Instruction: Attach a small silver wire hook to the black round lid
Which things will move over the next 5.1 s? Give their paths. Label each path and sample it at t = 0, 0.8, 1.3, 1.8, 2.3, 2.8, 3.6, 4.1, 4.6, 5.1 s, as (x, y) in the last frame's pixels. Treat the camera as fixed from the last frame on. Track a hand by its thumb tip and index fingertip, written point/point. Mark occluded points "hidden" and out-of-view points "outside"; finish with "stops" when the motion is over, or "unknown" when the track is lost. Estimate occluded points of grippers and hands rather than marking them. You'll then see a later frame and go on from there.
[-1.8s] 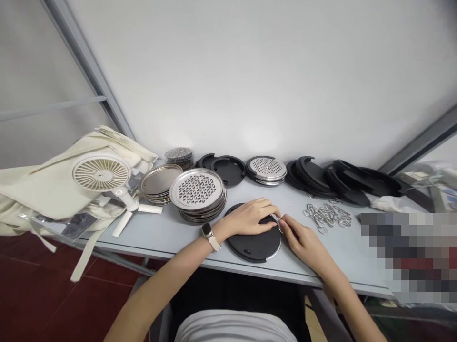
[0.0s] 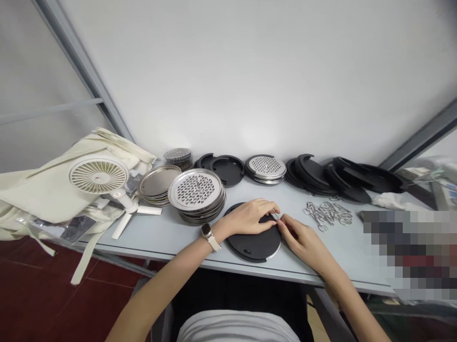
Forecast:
left hand: (275, 223)/(281, 217) (273, 224)/(280, 219) (275, 225)/(279, 219) (276, 225)/(278, 215) (277, 225)/(277, 219) (276, 226)/(280, 220) (276, 224)/(287, 210) stops

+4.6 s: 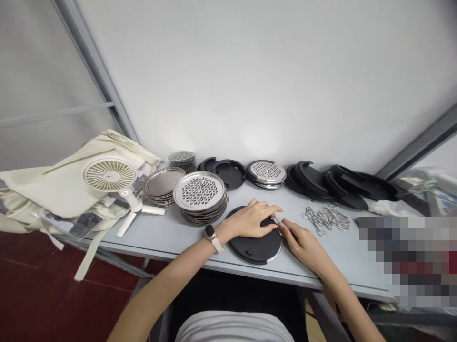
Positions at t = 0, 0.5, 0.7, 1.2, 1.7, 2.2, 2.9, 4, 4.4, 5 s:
left hand: (276, 226)/(287, 212) (275, 226)/(286, 211) (275, 228)/(287, 212) (275, 228)/(281, 222) (276, 228)/(280, 223) (276, 228)/(280, 223) (276, 228)/(279, 223) (276, 227)/(280, 223) (276, 227)/(282, 223) (275, 227)/(284, 221)

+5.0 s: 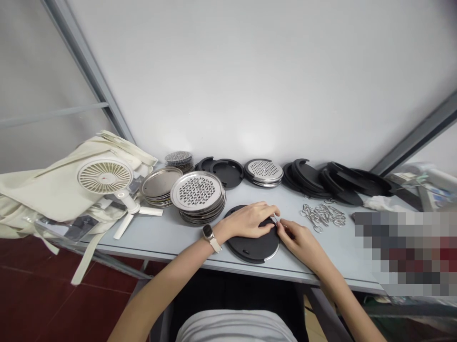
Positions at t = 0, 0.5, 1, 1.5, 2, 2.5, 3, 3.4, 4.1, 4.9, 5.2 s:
right hand: (277, 226)/(281, 236) (279, 224)/(283, 235) (277, 224)/(274, 230) (276, 225)/(280, 237) (277, 227)/(280, 238) (277, 227)/(282, 239) (279, 225)/(283, 236) (278, 227)/(283, 239) (280, 226)/(290, 238) (278, 225)/(282, 237) (279, 225)/(281, 237)

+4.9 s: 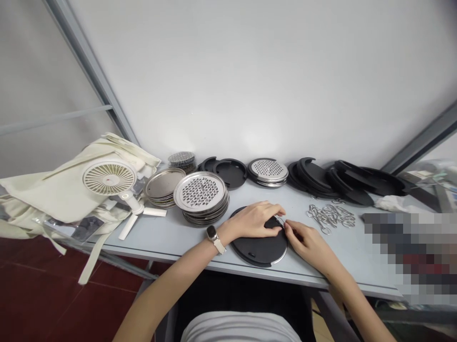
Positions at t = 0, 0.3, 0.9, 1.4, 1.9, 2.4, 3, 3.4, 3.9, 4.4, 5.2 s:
right hand: (284, 226)/(288, 239) (284, 226)/(287, 238) (289, 224)/(293, 237) (284, 225)/(276, 226) (284, 225)/(278, 230) (284, 224)/(280, 230) (285, 224)/(281, 230) (285, 224)/(281, 229) (286, 226)/(285, 233) (286, 223)/(285, 231) (284, 228)/(290, 240)

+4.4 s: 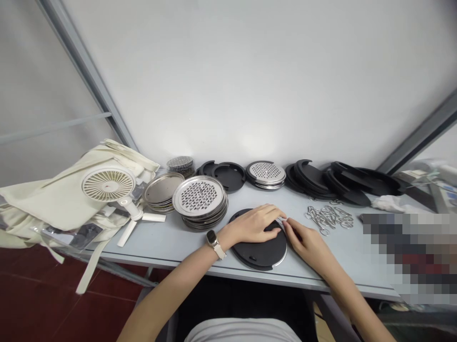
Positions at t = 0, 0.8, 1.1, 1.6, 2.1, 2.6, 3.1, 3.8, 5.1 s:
left hand: (280, 230)/(290, 222) (280, 230)/(288, 225) (278, 228)/(289, 224) (277, 229)/(286, 218) (278, 229)/(288, 220) (276, 227)/(287, 218) (278, 232)/(282, 224) (280, 233)/(277, 227) (281, 233)/(278, 227)
right hand: (285, 226)/(285, 234) (283, 231)/(290, 242) (293, 229)/(300, 241) (283, 228)/(285, 238) (282, 230)/(287, 241) (287, 226)/(293, 237) (282, 230)/(287, 241) stops

